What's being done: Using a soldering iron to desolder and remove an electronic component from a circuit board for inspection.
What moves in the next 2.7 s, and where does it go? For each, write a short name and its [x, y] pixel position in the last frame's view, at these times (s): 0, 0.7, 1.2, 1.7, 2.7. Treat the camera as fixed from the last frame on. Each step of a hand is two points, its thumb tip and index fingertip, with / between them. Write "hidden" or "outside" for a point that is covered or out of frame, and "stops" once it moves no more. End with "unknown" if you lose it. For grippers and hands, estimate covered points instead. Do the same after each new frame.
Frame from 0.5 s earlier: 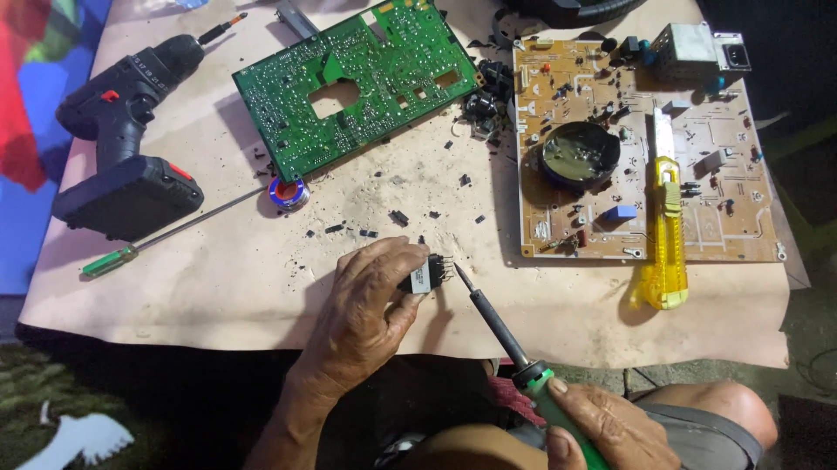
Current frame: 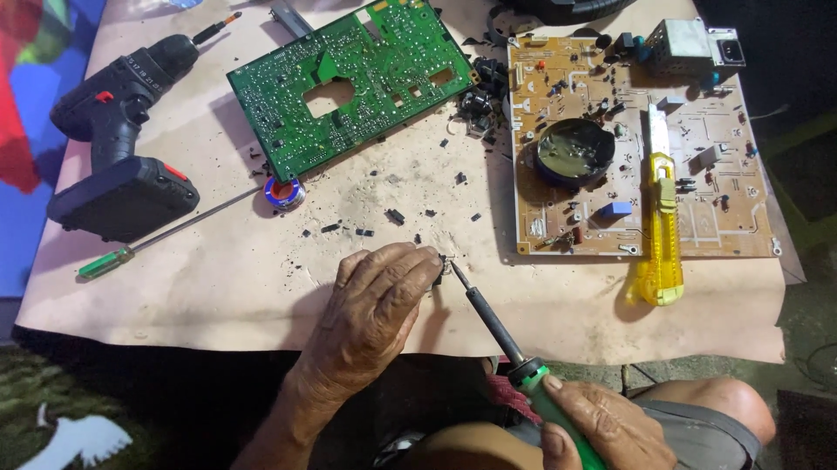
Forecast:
right hand: [553, 414]/[553, 379] [548, 413]/[548, 377] [541, 412]/[542, 376] [540, 408]/[540, 375] [543, 402]/[542, 364]

